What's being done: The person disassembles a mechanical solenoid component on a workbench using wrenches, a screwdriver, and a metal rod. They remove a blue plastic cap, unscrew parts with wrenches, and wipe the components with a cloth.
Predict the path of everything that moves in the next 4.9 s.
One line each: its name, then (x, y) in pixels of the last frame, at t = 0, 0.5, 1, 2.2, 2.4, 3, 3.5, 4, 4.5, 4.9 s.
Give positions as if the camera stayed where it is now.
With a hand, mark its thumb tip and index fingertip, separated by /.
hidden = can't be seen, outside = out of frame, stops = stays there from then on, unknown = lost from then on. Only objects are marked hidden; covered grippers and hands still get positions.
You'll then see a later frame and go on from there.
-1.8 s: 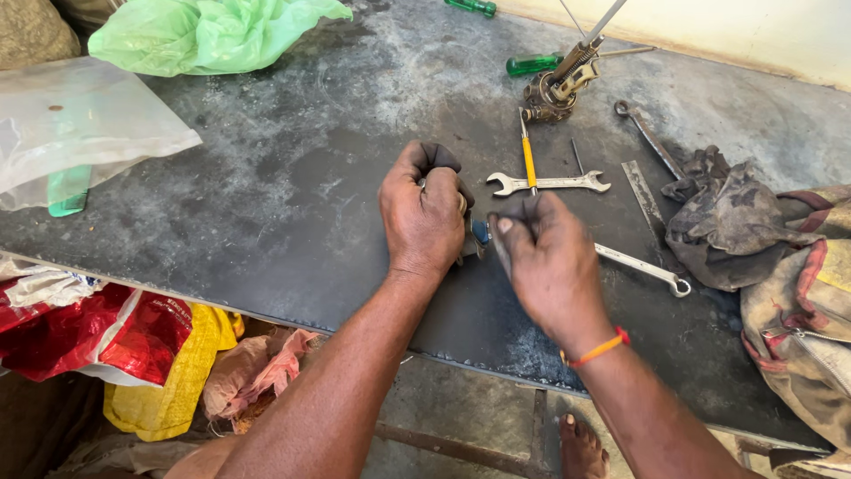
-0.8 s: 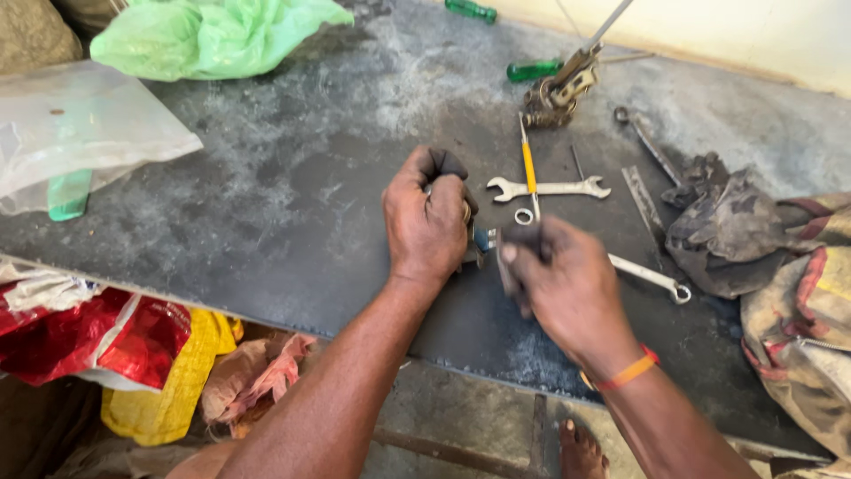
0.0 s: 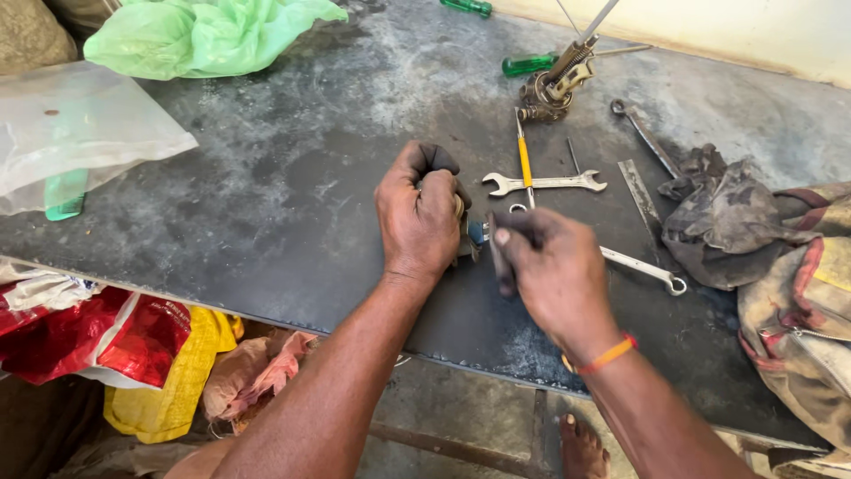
metal solenoid valve with blue coil: (469, 233) (467, 237) (472, 237) (489, 234) (508, 222) (553, 231) (546, 213) (544, 210) (557, 219) (548, 229)
small dark roll of sandpaper: (501, 257) (504, 278) (557, 251) (536, 268) (557, 252) (603, 233) (594, 232) (583, 237) (602, 244) (587, 215)
left hand: (441, 176)/(452, 175) (438, 174)/(451, 174) (446, 182)/(457, 180) (454, 154)/(481, 175) (480, 161)/(499, 181) (549, 211)/(544, 224) (553, 236)/(544, 188) (552, 225)/(528, 169) (571, 236)/(535, 177) (557, 225)/(566, 218)
right hand: (497, 236)/(490, 232) (498, 247)/(492, 239) (550, 237)/(543, 218) (542, 268)/(543, 250) (572, 243)/(568, 228) (607, 225)/(612, 206) (604, 220)/(600, 203) (594, 225)/(591, 208) (603, 233)/(601, 217) (592, 216)/(588, 204)

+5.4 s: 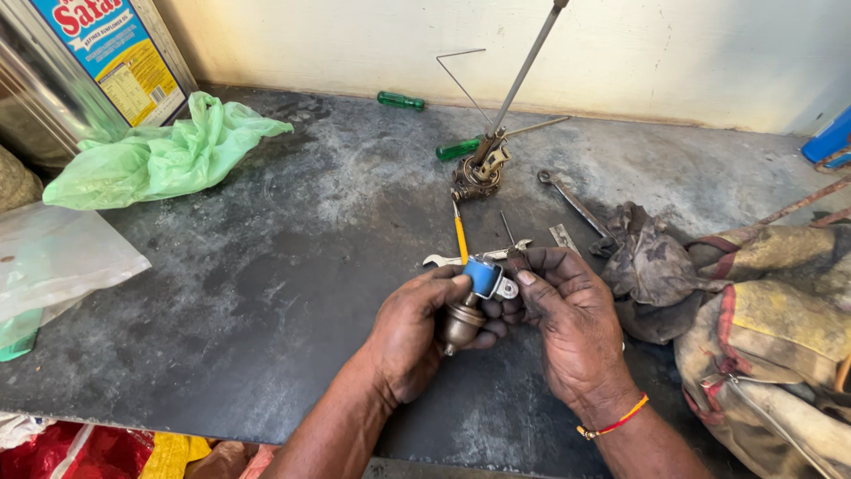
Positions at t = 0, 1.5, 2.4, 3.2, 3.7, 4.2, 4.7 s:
metal solenoid valve with blue coil: (475, 295) (500, 280) (512, 291) (487, 278) (450, 282) (443, 276) (405, 265)
small dark roll of sandpaper: (515, 281) (543, 300) (546, 285) (558, 288) (560, 277) (525, 318) (523, 346)
left hand: (460, 280)/(490, 276) (504, 304)/(477, 238) (532, 325)/(511, 255) (493, 290)/(496, 248) (426, 238)/(471, 236) (413, 225)/(464, 240) (381, 223)/(412, 231)
right hand: (524, 277)/(517, 262) (556, 286)/(547, 266) (538, 293)/(553, 267) (558, 276)/(550, 266) (559, 289)/(546, 278) (502, 326)/(502, 305) (515, 314)/(525, 297)

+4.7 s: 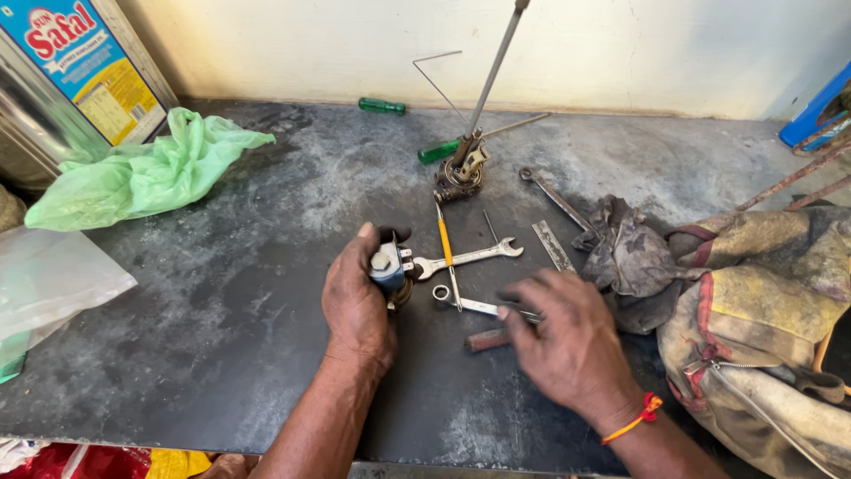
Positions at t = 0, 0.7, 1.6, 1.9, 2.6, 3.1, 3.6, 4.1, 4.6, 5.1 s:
metal solenoid valve with blue coil: (391, 271) (398, 296) (377, 283) (388, 277) (406, 274) (401, 273) (397, 270) (399, 264) (408, 262) (395, 261)
screwdriver rod with yellow sleeve: (445, 245) (445, 245) (444, 272) (448, 299) (480, 262) (384, 301) (428, 283) (434, 282) (397, 307) (429, 291)
left hand: (365, 231)/(397, 237) (380, 262)/(402, 270) (343, 246)/(375, 243) (350, 236)/(380, 239) (360, 231)/(389, 235) (360, 231)/(383, 241) (358, 227)/(379, 232) (355, 221)/(383, 224) (358, 226)/(382, 225) (365, 228)/(374, 227)
right hand: (503, 314)/(512, 297) (450, 297)/(473, 283) (516, 321)/(497, 315) (476, 369)/(453, 359) (494, 330)/(468, 326) (442, 343)/(422, 352) (461, 339)/(438, 345) (453, 347)/(431, 354) (448, 352)/(426, 366) (469, 343)/(451, 349)

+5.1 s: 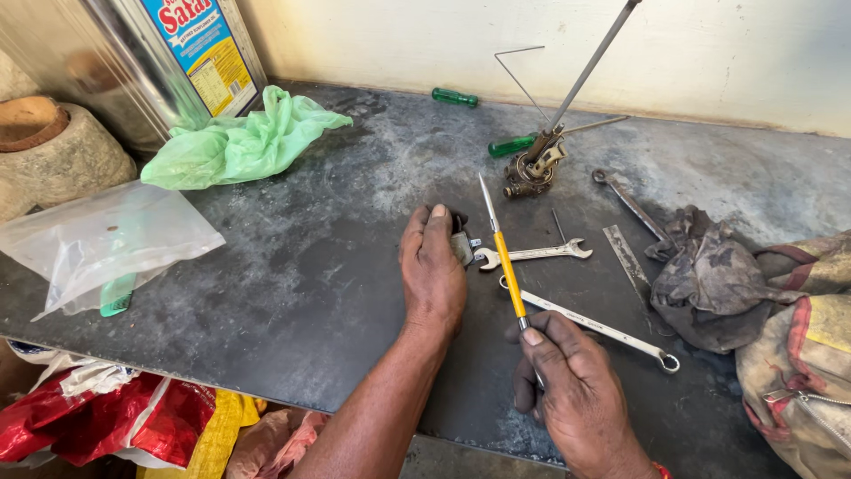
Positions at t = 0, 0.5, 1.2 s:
metal solenoid valve with blue coil: (461, 247) (446, 240) (441, 236)
screwdriver rod with yellow sleeve: (509, 275) (489, 299) (531, 282)
left hand: (438, 212)/(443, 213) (422, 208)/(443, 220) (417, 210)/(436, 221)
right hand: (530, 337)/(510, 340) (508, 351)/(509, 351) (542, 353)/(534, 345)

